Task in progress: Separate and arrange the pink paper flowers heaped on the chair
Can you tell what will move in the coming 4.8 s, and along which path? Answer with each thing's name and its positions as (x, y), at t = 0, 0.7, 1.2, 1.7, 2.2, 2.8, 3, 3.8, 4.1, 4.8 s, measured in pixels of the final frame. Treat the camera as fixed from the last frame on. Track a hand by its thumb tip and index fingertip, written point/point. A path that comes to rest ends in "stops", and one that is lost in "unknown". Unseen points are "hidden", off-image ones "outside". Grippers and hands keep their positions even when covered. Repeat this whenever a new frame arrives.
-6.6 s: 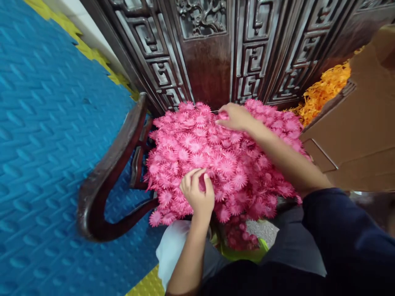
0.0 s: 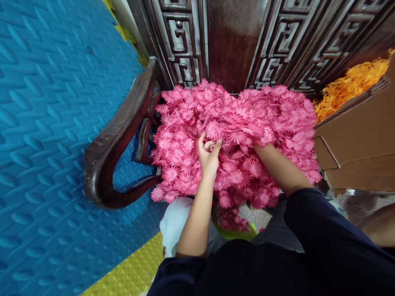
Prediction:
clump of pink paper flowers: hidden hidden (276, 101) (285, 109) (285, 109) hidden hidden hidden hidden hidden
small stack of pink paper flowers: (214, 131) (202, 128) (205, 133) (229, 136) (250, 153) (273, 150) (269, 153) (274, 141) (249, 155) (253, 155)
pink paper flower: hidden hidden hidden hidden (241, 152) (193, 130) hidden hidden hidden hidden
left hand: (220, 141)/(206, 133) (207, 139)/(199, 135) (207, 140)/(201, 140) (235, 147)/(221, 141) (250, 156)/(240, 152) (199, 135)/(195, 134) (227, 149)/(210, 132) (256, 159)/(249, 152) (243, 154)/(251, 159) (257, 158)/(242, 146)

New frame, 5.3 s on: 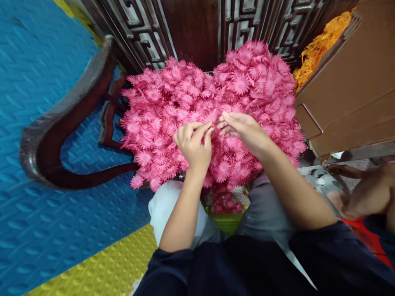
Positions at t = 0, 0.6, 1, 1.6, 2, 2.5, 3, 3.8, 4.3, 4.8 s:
small stack of pink paper flowers: (215, 118) (213, 119) (214, 121) (213, 122) (210, 125) (210, 126) (218, 120) (212, 122) (211, 124) (213, 129)
pink paper flower: hidden hidden hidden hidden hidden (203, 123) (185, 120) hidden hidden hidden
left hand: (211, 127)/(212, 124) (220, 128)/(216, 125) (217, 128)/(217, 129) (213, 127)/(217, 128) (209, 128)/(211, 129) (203, 123)/(205, 132) (164, 116)/(177, 128) (215, 125)/(213, 127) (213, 126)/(212, 128) (209, 124)/(209, 130)
right hand: (221, 112)/(219, 122) (216, 124)/(221, 128) (215, 125)/(220, 130) (220, 120)/(221, 126) (209, 130)/(214, 126) (215, 125)/(217, 128) (228, 116)/(229, 120) (217, 126)/(218, 126) (213, 128)/(218, 129) (213, 127)/(217, 127)

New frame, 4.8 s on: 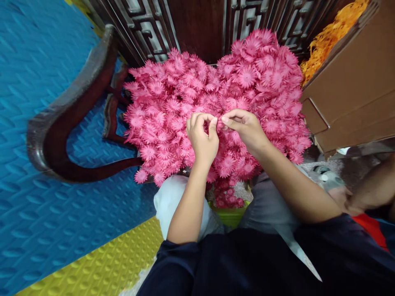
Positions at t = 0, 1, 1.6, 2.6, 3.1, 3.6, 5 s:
small stack of pink paper flowers: (219, 123) (226, 128) (218, 121) (222, 116) (223, 118) (227, 115) (225, 121)
pink paper flower: (216, 120) (206, 108) hidden hidden hidden hidden hidden
left hand: (215, 118)/(215, 124) (203, 111)/(202, 118) (214, 117)/(215, 122) (223, 119)/(222, 120) (226, 123)/(224, 125) (219, 120)/(215, 123) (223, 123)/(221, 125)
right hand: (219, 120)/(223, 121) (232, 113)/(235, 119) (219, 120)/(220, 123) (221, 117)/(225, 123) (224, 117)/(226, 120) (229, 110)/(229, 119) (224, 116)/(222, 121)

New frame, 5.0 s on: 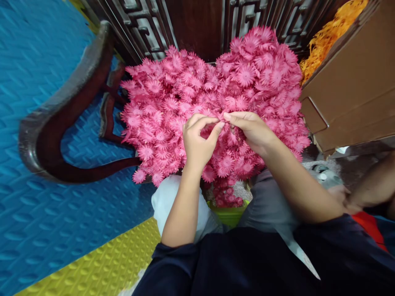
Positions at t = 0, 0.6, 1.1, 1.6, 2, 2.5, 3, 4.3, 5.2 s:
small stack of pink paper flowers: (223, 120) (228, 112) (232, 106) (220, 117) (230, 121) (231, 124) (212, 115) (217, 119) (230, 103)
pink paper flower: hidden hidden hidden hidden (184, 116) (198, 109) (209, 114) hidden hidden
left hand: (222, 122)/(220, 124) (184, 114)/(183, 115) (221, 121)/(217, 121) (214, 119)/(214, 119) (180, 123)/(174, 119) (192, 116)/(186, 113) (215, 119)/(203, 112) (218, 123)/(208, 109) (225, 125)/(219, 120)

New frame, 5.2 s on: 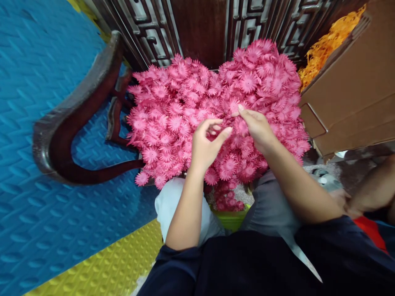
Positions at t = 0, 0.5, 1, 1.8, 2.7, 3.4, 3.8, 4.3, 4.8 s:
small stack of pink paper flowers: (235, 109) (216, 125) (212, 123) (221, 124) (224, 119) (222, 124) (221, 125) (219, 121) (220, 120)
pink paper flower: hidden hidden hidden (218, 122) (165, 122) hidden hidden hidden hidden
left hand: (230, 129)/(224, 124) (209, 125)/(206, 123) (206, 124)/(200, 123) (221, 123)/(218, 125) (161, 127)/(165, 124) (222, 128)/(221, 127) (219, 128)/(220, 130) (197, 120)/(201, 124) (217, 123)/(216, 123)
right hand: (236, 105)/(232, 118) (215, 129)/(221, 133) (219, 129)/(221, 127) (221, 126)/(223, 125) (231, 119)/(232, 124) (222, 125)/(224, 127) (221, 129)/(223, 129) (224, 120)/(227, 127) (224, 122)/(225, 125)

